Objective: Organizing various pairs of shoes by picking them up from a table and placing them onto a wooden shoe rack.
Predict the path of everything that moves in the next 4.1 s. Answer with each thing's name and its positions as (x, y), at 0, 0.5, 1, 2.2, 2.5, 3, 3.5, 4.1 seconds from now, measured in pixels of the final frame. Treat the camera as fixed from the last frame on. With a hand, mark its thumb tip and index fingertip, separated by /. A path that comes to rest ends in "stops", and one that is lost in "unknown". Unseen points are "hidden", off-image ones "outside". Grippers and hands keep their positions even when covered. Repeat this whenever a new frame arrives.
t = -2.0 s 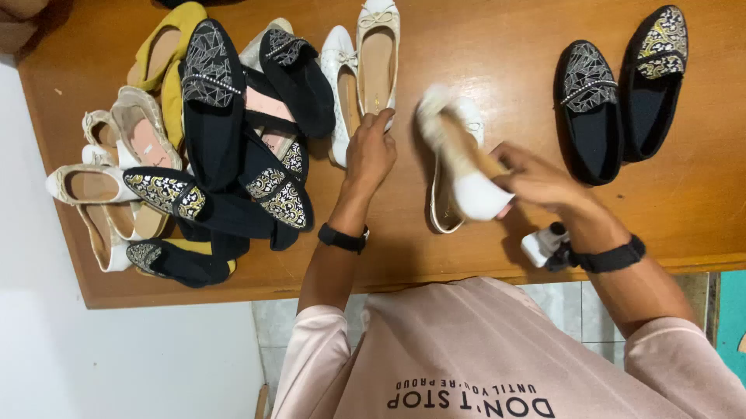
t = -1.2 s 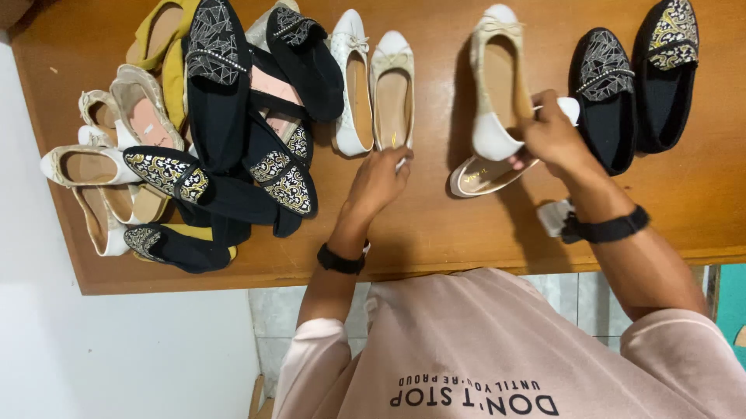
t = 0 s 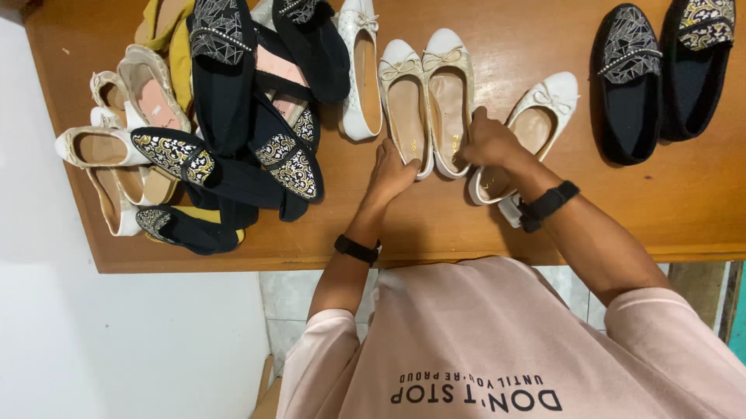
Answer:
cream ballet flat with white toe cap: (449, 102) (449, 94) (459, 137) outside outside outside outside outside
cream ballet flat with white toe cap: (406, 108) (399, 106) (389, 147) outside outside outside outside outside
left hand: (418, 162)/(393, 145) (417, 171)/(390, 136) (396, 217)/(371, 172) outside outside outside outside outside
right hand: (463, 154)/(480, 123) (465, 163)/(482, 113) (457, 201)/(478, 166) outside outside outside outside outside

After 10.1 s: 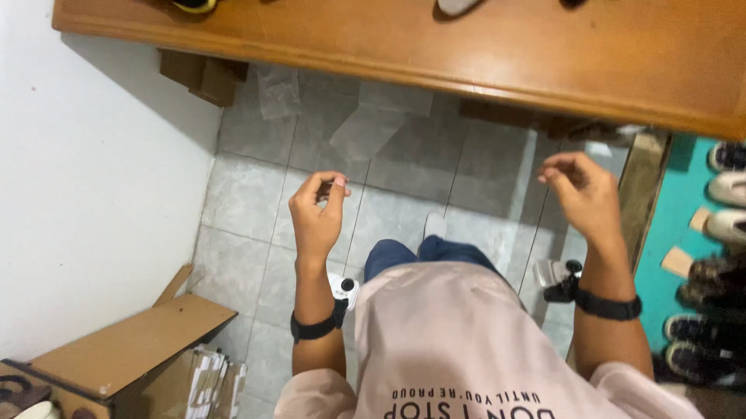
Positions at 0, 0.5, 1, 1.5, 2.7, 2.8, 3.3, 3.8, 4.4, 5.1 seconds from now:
white ballet flat with bow: hidden outside outside outside outside outside outside outside (452, 4) (448, 14)
white ballet flat with bow: hidden outside outside outside (442, 25) (443, 25) (447, 42) (432, 37) (415, 46) (413, 53)
left hand: (340, 177)/(344, 179) (317, 39)/(321, 44) outside outside outside outside outside (411, 2)/outside (382, 9)/outside (387, 21)/(381, 12)
right hand: (551, 170)/(549, 164) (503, 54)/(501, 52) outside outside outside (494, 3)/outside (484, 10)/outside (465, 16)/outside (438, 24)/outside (436, 28)/(451, 21)

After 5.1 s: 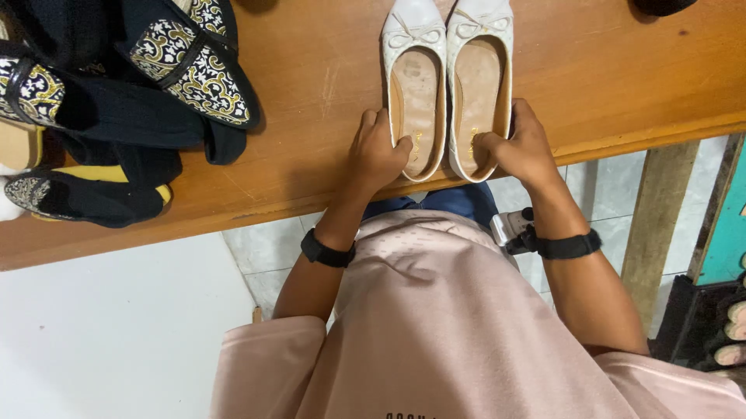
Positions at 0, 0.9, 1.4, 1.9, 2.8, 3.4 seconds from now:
white ballet flat with bow: (479, 84) (480, 84) (479, 82) (624, 135) outside outside
white ballet flat with bow: (415, 88) (415, 88) (415, 86) (561, 122) outside outside
left hand: (406, 137)/(390, 121) (407, 137)/(389, 121) (410, 140)/(393, 115) (536, 186)/(541, 149) outside outside
right hand: (482, 136)/(494, 109) (478, 140)/(491, 110) (477, 138)/(493, 104) (580, 201)/(623, 163) outside outside

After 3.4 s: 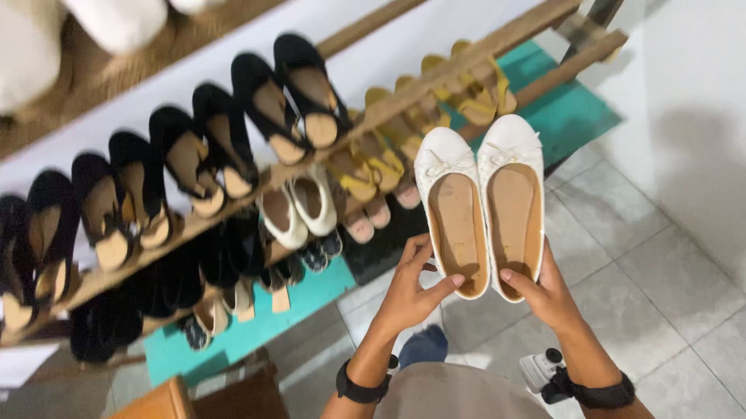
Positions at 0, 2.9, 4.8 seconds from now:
white ballet flat with bow: (452, 212) outside hidden
left hand: (462, 280)/(450, 240) outside outside
right hand: (505, 272)/(520, 227) outside unknown

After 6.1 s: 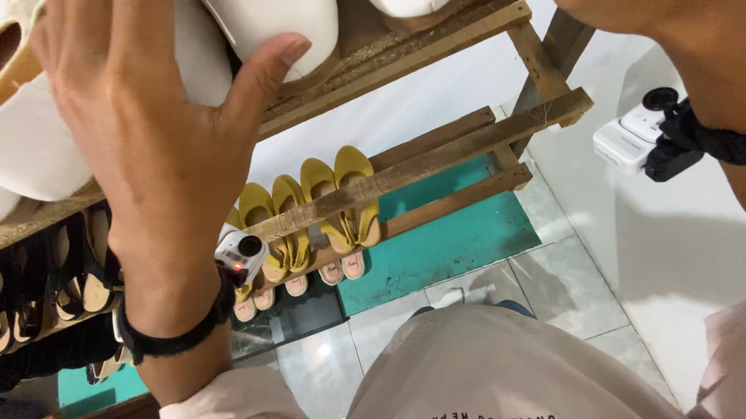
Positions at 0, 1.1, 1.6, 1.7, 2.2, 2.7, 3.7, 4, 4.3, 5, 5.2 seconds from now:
left hand: (267, 99)/(178, 9) (193, 101)/(198, 121) unknown

